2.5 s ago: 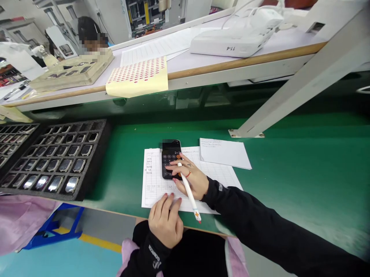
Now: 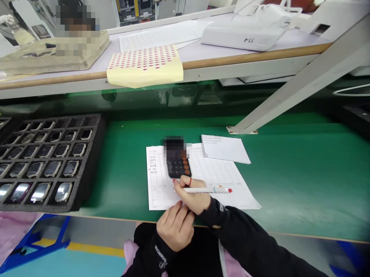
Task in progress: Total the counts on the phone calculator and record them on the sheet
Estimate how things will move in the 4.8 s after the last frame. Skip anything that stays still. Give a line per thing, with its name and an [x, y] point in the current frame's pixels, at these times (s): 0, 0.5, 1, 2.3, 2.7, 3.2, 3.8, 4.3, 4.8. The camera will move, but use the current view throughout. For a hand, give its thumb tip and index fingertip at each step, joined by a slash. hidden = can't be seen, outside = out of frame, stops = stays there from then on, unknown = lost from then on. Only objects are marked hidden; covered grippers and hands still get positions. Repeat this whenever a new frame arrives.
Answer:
white pen with red end: [207, 190] [204, 191] [206, 193] [229, 188] [189, 169] [182, 170] [185, 170] [203, 172] [197, 179]
left hand: [187, 221]/[194, 211] [188, 221]/[195, 213] [188, 221]/[194, 213] [188, 220]/[194, 210] [187, 219]/[192, 203] [187, 220]/[192, 203] [186, 219]/[193, 203] [187, 218]/[191, 201] [187, 218]/[191, 201]
right hand: [175, 180]/[186, 192] [174, 181]/[184, 194] [176, 181]/[187, 194] [190, 169]/[194, 176] [174, 161]/[173, 158] [171, 166]/[170, 162] [173, 165]/[172, 162] [186, 162]/[184, 160] [183, 172]/[181, 169]

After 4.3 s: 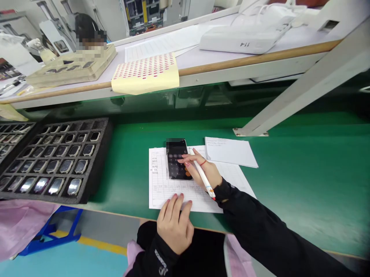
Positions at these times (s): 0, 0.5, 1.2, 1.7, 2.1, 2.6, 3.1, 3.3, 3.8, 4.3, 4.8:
white pen with red end: [202, 174] [197, 180] [197, 182] [205, 190] [198, 181] [216, 193] [224, 194] [229, 191] [220, 184] [212, 190] [212, 191]
right hand: [186, 164]/[184, 162] [183, 173]/[180, 171] [180, 174]/[179, 173] [187, 180]/[185, 180] [185, 172]/[184, 170] [199, 180]/[196, 180] [207, 177]/[197, 177] [215, 174]/[196, 170] [185, 177]/[200, 190] [181, 180]/[194, 193] [183, 181]/[195, 193]

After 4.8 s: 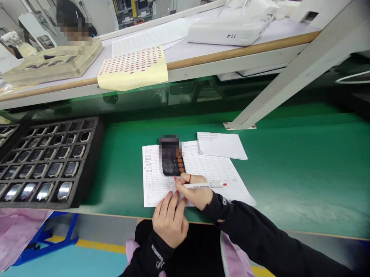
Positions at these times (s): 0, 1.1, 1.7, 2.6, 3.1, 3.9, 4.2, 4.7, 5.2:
white pen with red end: [204, 185] [206, 188] [220, 184] [178, 170] [178, 169] [179, 170] [189, 172] [192, 178] [194, 172]
left hand: [180, 213]/[185, 198] [181, 214]/[184, 198] [180, 213]/[185, 198] [193, 214]/[198, 198] stops
right hand: [176, 178]/[188, 189] [179, 179]/[189, 190] [181, 172]/[189, 182] [165, 160]/[165, 161] [167, 160]/[165, 159] [166, 161]/[165, 159] [174, 159]/[173, 158] [178, 168]/[176, 164] [181, 162]/[180, 159]

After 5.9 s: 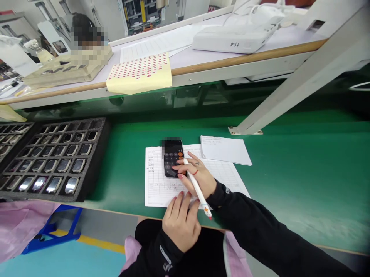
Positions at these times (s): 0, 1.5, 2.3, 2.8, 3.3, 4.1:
white pen with red end: [197, 189] [210, 189] [228, 189] [216, 182] [210, 186] [213, 187]
right hand: [179, 175]/[177, 173] [190, 173]/[188, 172] [209, 167]/[190, 169] [182, 176]/[196, 188] [182, 180]/[194, 190] [184, 179]/[196, 190]

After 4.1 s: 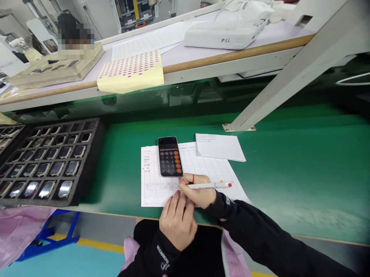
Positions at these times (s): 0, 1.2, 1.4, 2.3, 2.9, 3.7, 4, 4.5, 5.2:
white pen with red end: [208, 185] [205, 180] [181, 177] [171, 175] [170, 175] [207, 158] [205, 165] [194, 174] [193, 175]
left hand: [190, 214]/[193, 199] [190, 215]/[194, 199] [190, 214]/[194, 199] [186, 209]/[192, 197] [185, 208]/[193, 197] [189, 207]/[199, 196] [192, 208]/[200, 195] [193, 210]/[199, 196] [194, 211]/[198, 196]
right hand: [180, 178]/[191, 189] [182, 158]/[181, 154] [170, 161]/[166, 158] [163, 166]/[161, 159] [161, 167]/[160, 160] [195, 138]/[192, 140] [191, 143]/[187, 145] [180, 155]/[179, 153] [180, 158]/[179, 157]

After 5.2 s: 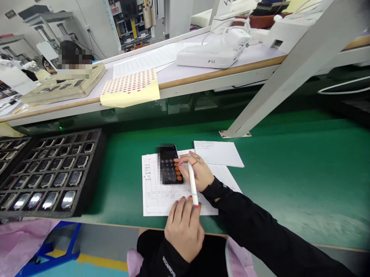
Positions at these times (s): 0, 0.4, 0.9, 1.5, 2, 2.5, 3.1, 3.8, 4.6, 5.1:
white pen with red end: [193, 183] [190, 192] [192, 191] [200, 198] [214, 206] [219, 184] [220, 185] [218, 188] [222, 187] [223, 186]
right hand: [179, 166]/[178, 165] [174, 178]/[171, 175] [176, 173]/[175, 173] [185, 183]/[181, 177] [189, 184]/[186, 183] [187, 179]/[194, 186] [191, 180]/[205, 192] [192, 184]/[206, 193] stops

